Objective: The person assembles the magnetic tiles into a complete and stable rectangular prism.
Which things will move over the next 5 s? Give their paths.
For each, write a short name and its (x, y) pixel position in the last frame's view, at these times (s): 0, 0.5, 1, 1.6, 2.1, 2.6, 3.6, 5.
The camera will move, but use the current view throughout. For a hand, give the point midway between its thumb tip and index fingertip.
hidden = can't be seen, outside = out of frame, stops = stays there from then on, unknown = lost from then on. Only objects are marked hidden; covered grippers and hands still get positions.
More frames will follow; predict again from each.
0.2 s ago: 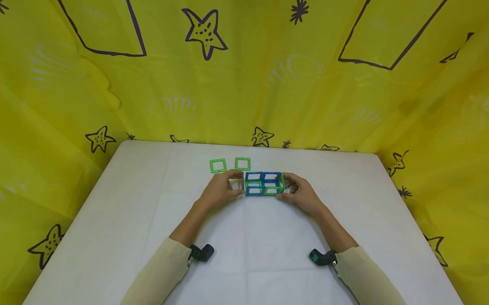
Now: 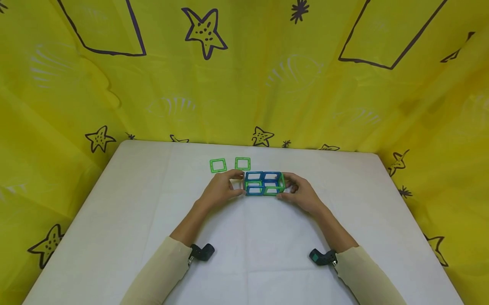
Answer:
left hand: (248, 183) (250, 184) (250, 184) (250, 184) (248, 182) (235, 170) (220, 164) (225, 164)

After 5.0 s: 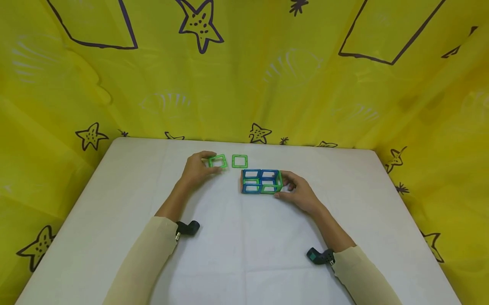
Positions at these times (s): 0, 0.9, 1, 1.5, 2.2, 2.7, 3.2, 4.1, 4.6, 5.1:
green square magnetic tile: (218, 162) (247, 169) (250, 170) (253, 175) stops
left hand: (221, 162) (252, 170) (254, 171) (258, 175) (258, 177) (250, 166) (235, 156) (239, 159) stops

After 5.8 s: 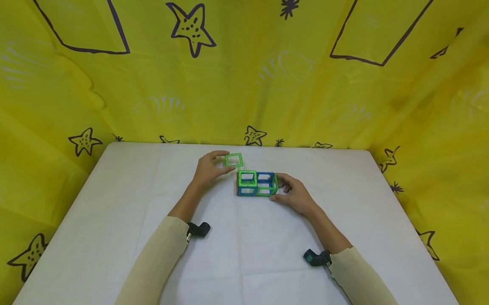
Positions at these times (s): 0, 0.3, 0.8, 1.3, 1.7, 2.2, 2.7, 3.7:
green square magnetic tile: (234, 160) (242, 159) (260, 166) (267, 173) (267, 176) stops
left hand: (235, 160) (243, 160) (261, 166) (268, 173) (269, 176) (268, 179) (269, 180) (250, 183)

